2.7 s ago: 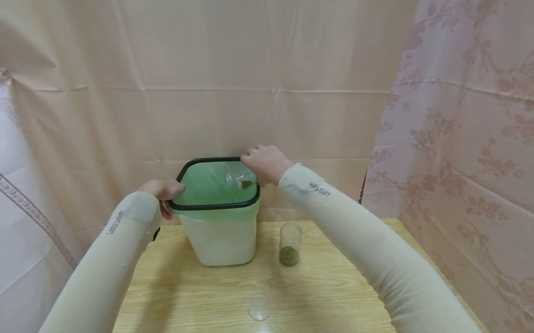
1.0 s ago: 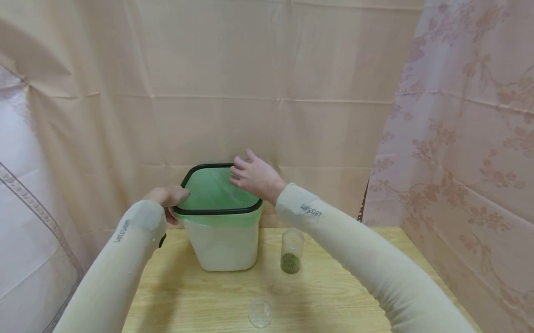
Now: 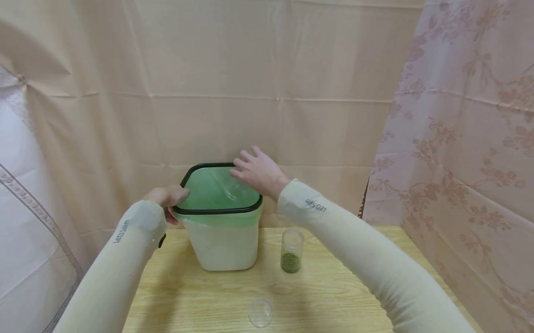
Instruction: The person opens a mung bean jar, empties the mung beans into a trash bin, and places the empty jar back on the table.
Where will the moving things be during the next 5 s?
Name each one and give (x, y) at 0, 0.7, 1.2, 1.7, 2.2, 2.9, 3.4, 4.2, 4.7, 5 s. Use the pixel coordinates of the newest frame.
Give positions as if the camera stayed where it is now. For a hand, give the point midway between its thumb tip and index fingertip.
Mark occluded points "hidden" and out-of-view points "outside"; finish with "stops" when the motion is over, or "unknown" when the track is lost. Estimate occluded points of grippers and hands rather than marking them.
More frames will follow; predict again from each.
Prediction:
right hand: (244, 174) (244, 178) (241, 179) (239, 182) (240, 186) (240, 183) stops

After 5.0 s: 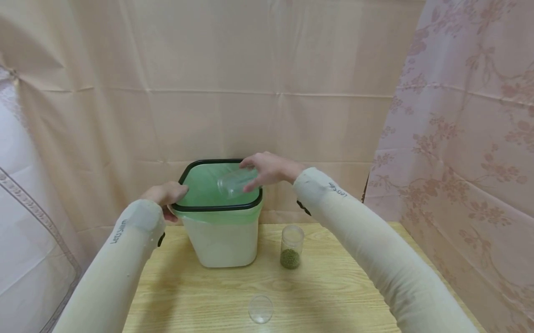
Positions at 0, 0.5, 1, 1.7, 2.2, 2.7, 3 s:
clear plastic mung bean jar: (238, 180) (240, 182) (241, 181) (243, 180) (247, 178) (251, 178) (254, 176)
right hand: (242, 178) (245, 179) (246, 178) (249, 177) (253, 177) (256, 177) (259, 176)

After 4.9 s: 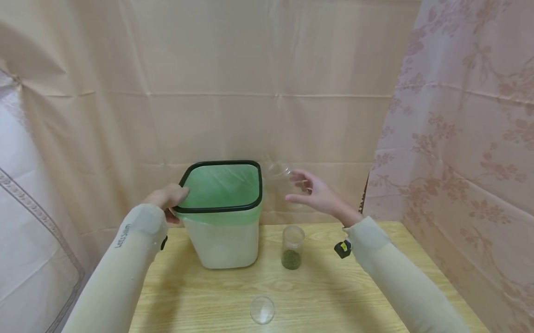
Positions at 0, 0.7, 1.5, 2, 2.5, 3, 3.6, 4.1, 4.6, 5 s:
clear plastic mung bean jar: (289, 181) (320, 192) (348, 220) (354, 243) (354, 253) (354, 256) (352, 261) stops
right hand: (289, 185) (317, 198) (344, 223) (353, 239) (351, 250) (352, 254) (351, 258) stops

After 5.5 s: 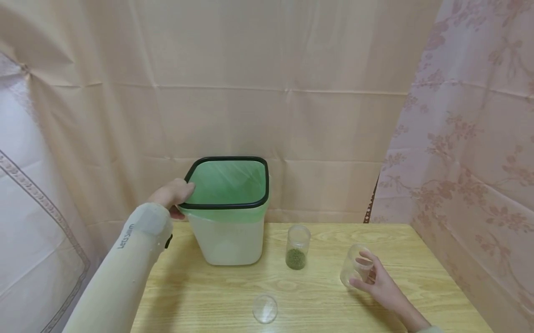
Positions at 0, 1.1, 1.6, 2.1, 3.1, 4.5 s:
left hand: (192, 192) (189, 194) (186, 186) (189, 177) (202, 184) (232, 219)
right hand: (356, 265) (358, 263) (361, 259) (363, 256) (360, 249) (332, 241)

